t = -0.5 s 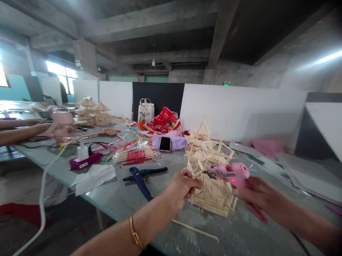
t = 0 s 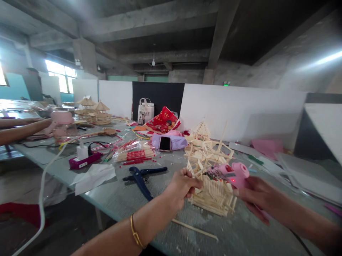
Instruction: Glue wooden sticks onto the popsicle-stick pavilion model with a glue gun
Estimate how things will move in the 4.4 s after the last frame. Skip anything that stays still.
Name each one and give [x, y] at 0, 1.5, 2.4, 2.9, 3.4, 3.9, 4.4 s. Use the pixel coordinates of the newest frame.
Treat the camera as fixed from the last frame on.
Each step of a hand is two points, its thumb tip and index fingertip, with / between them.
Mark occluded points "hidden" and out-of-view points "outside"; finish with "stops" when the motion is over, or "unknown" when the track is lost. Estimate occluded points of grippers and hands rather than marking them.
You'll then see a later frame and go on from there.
pink hot glue gun: [234, 176] [240, 173] [241, 173] [243, 172] stops
right hand: [232, 189]/[258, 214] [237, 190]/[263, 215] [238, 188]/[259, 212] [237, 186]/[259, 209] [239, 186]/[259, 208] [239, 186]/[257, 205] [240, 186]/[254, 203]

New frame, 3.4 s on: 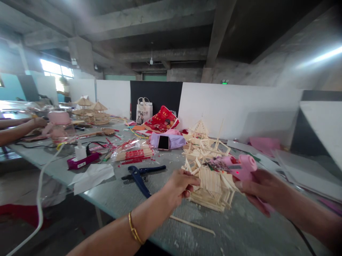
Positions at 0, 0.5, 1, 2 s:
pink hot glue gun: [239, 167] [240, 168] [240, 168] [258, 170]
left hand: [203, 181]/[194, 178] [200, 180]/[193, 176] [200, 181]/[192, 176] [202, 182]/[199, 189]
right hand: [234, 182]/[254, 202] [234, 182]/[252, 199] [236, 181]/[249, 197] [249, 184]/[274, 212]

